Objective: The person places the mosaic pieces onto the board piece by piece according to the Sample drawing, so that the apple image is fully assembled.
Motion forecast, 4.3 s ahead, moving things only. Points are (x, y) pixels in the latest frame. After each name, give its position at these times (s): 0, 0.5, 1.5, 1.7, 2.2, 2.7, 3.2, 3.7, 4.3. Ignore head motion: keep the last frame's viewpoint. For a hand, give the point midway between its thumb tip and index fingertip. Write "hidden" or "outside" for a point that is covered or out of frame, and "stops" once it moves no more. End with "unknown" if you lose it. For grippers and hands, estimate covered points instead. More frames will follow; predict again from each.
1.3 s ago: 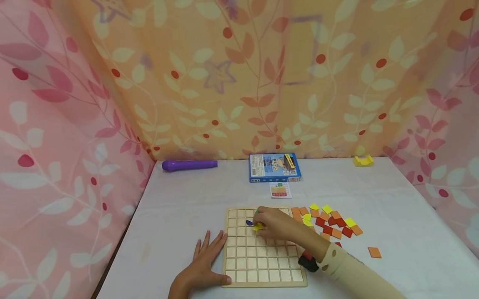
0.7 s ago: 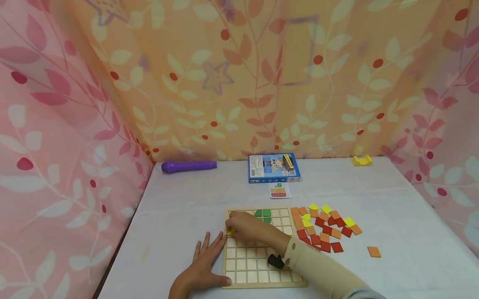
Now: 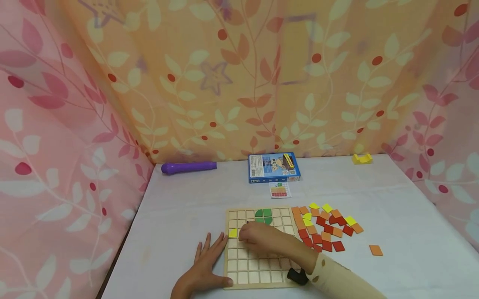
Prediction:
yellow square tile: (327, 208) (327, 208) (327, 208) (327, 207) (327, 207) (326, 206) (309, 209) (280, 220) (245, 229)
right hand: (243, 243) (300, 228) (309, 221) (318, 217) (331, 210) (326, 208) (309, 210) (281, 219) (246, 228)

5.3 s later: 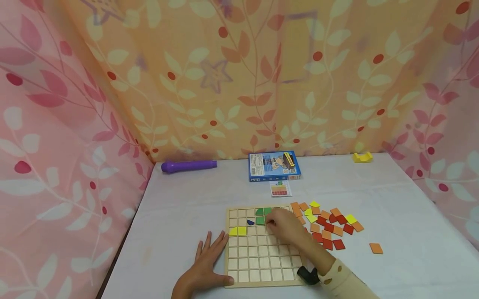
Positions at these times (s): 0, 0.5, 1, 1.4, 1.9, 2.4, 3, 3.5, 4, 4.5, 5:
yellow square tile: (312, 218) (310, 218) (309, 217) (309, 218) (301, 214) (275, 222) (252, 227) stops
right hand: (267, 227) (311, 223) (307, 221) (307, 223) (298, 215) (273, 219) (250, 228) (254, 234) (298, 219) (355, 223) (343, 217)

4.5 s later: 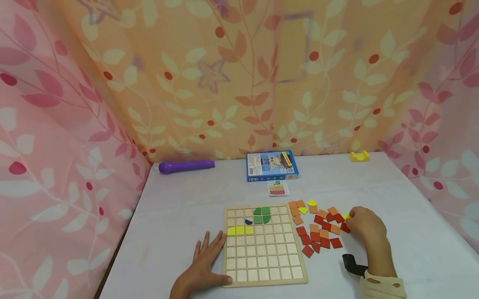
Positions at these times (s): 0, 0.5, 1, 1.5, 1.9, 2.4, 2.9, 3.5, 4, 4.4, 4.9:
yellow square tile: (312, 203) (312, 203) (313, 203) (315, 203) (313, 201) (306, 206) (291, 211) (262, 224) (258, 230) stops
right hand: (352, 222) (340, 215) (313, 207) (315, 208) (310, 204) (305, 204) (291, 208) (261, 223) (255, 232) (258, 236) (289, 225)

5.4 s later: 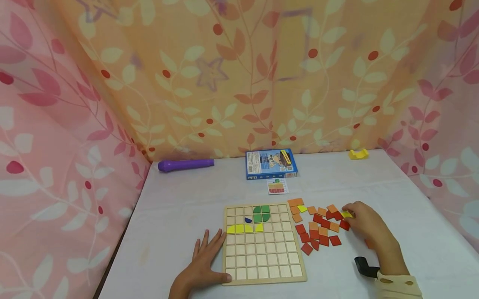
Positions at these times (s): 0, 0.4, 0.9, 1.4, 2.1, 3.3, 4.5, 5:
yellow square tile: (347, 214) (347, 214) (345, 215) (323, 218) (281, 222) (268, 227) stops
yellow square tile: (302, 208) (302, 208) (302, 208) (302, 208) hidden hidden (304, 214) (294, 219)
right hand: (344, 218) (346, 216) (346, 215) (323, 218) (281, 221) (286, 218) (302, 214) (291, 217)

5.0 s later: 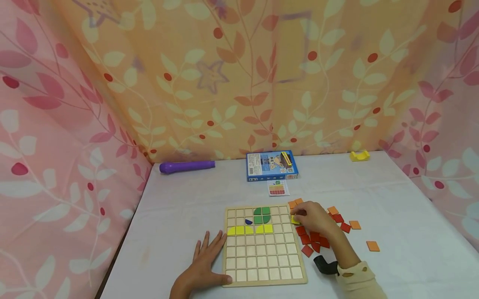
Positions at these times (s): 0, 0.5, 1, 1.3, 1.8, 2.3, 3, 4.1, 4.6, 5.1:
yellow square tile: (295, 220) (278, 228) stops
orange square tile: (292, 204) (292, 204) (292, 204) (292, 204) (294, 207) (295, 209) (299, 211) (266, 226) (244, 237) (230, 243)
right hand: (292, 218) (275, 227) (274, 229) (273, 230) (285, 211) (295, 211) (297, 213) (264, 230) (243, 240) (227, 249)

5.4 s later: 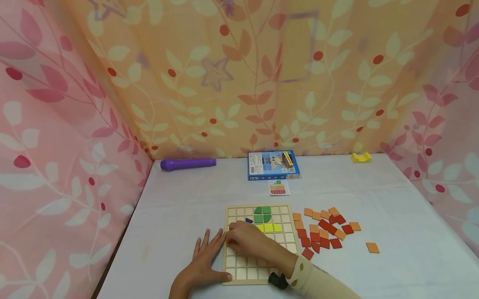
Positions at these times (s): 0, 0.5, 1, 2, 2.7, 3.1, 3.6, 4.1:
orange square tile: (308, 212) (308, 212) (308, 212) (308, 211) (302, 218) (302, 217) (298, 218) (283, 223)
right hand: (227, 246) (233, 248) (294, 215) (309, 215) (296, 223) (297, 220) (297, 218) (282, 223)

